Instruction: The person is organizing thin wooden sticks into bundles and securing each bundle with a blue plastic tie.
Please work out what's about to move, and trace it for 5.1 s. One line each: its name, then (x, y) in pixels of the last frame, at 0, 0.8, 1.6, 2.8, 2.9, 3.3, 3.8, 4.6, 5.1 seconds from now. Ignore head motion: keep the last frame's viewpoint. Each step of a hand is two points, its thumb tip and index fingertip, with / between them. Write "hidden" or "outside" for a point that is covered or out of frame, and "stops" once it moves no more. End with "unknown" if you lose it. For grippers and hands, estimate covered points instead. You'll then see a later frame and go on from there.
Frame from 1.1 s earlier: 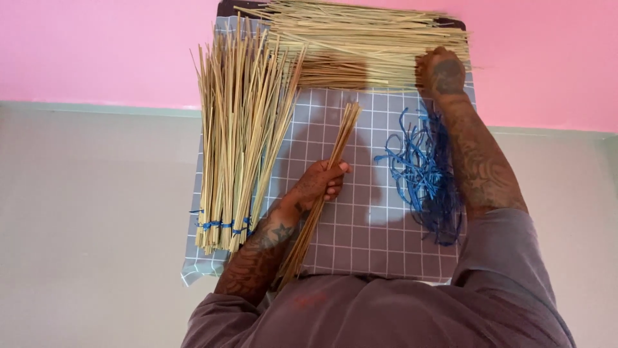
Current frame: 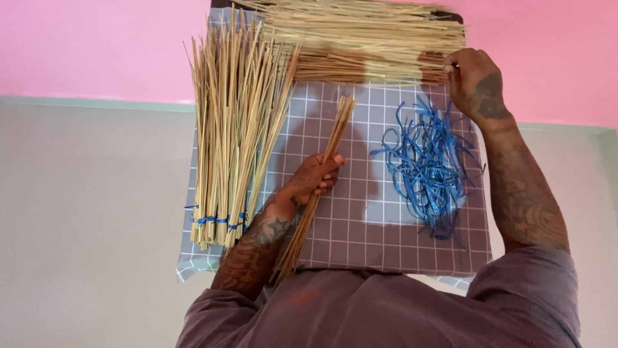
untied bundle of thin wooden sticks: (316, 191) (302, 172) (297, 156) (308, 160) (307, 160) (309, 162) (311, 162) (317, 164) (324, 174)
single thin wooden stick: hidden (343, 190) (367, 130) hidden hidden hidden hidden hidden hidden
single thin wooden stick: hidden hidden hidden hidden hidden hidden (391, 48) (328, 126) hidden
left hand: (340, 158)/(344, 165) (317, 135)/(326, 139) (304, 113)/(311, 126) (318, 110)/(323, 115) (317, 110)/(322, 116) (319, 112)/(325, 116) (323, 113)/(330, 116) (325, 107)/(339, 122) (344, 122)/(344, 135)
right hand: (449, 65)/(448, 66) (375, 252)/(372, 252) (374, 202)/(370, 198) (401, 65)/(400, 63) (391, 65)/(389, 60) (406, 40)/(402, 35) (391, 45)/(390, 43) (328, 123)/(331, 123) (323, 99)/(324, 98)

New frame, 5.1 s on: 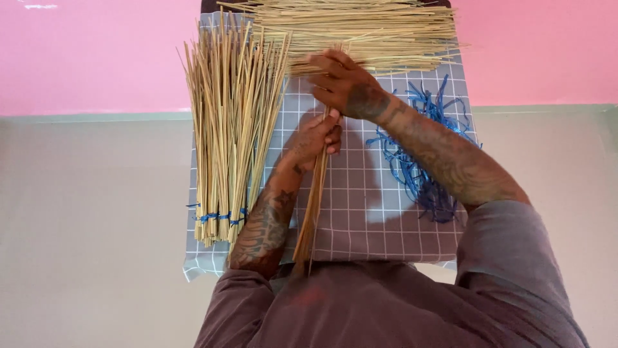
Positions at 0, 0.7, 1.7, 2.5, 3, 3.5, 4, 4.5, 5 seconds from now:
untied bundle of thin wooden sticks: (320, 164) (393, 56) (376, 77) (370, 82) (364, 82) (372, 85) (223, 87) (209, 192) (228, 257)
left hand: (336, 111)/(337, 125) (351, 95)/(339, 65) (392, 113)/(375, 124) (378, 117)/(359, 143) (371, 127)/(352, 151) (371, 136)/(352, 157) (314, 122)/(316, 148) (369, 253)/(360, 233) (330, 220)/(324, 214)
right hand: (313, 91)/(315, 90) (359, 85)/(357, 102) (338, 145)/(344, 152) (357, 182)/(362, 188) (359, 188)/(364, 193) (322, 154)/(326, 159) (323, 168)/(330, 175) (338, 174)/(351, 177) (341, 207)/(349, 210)

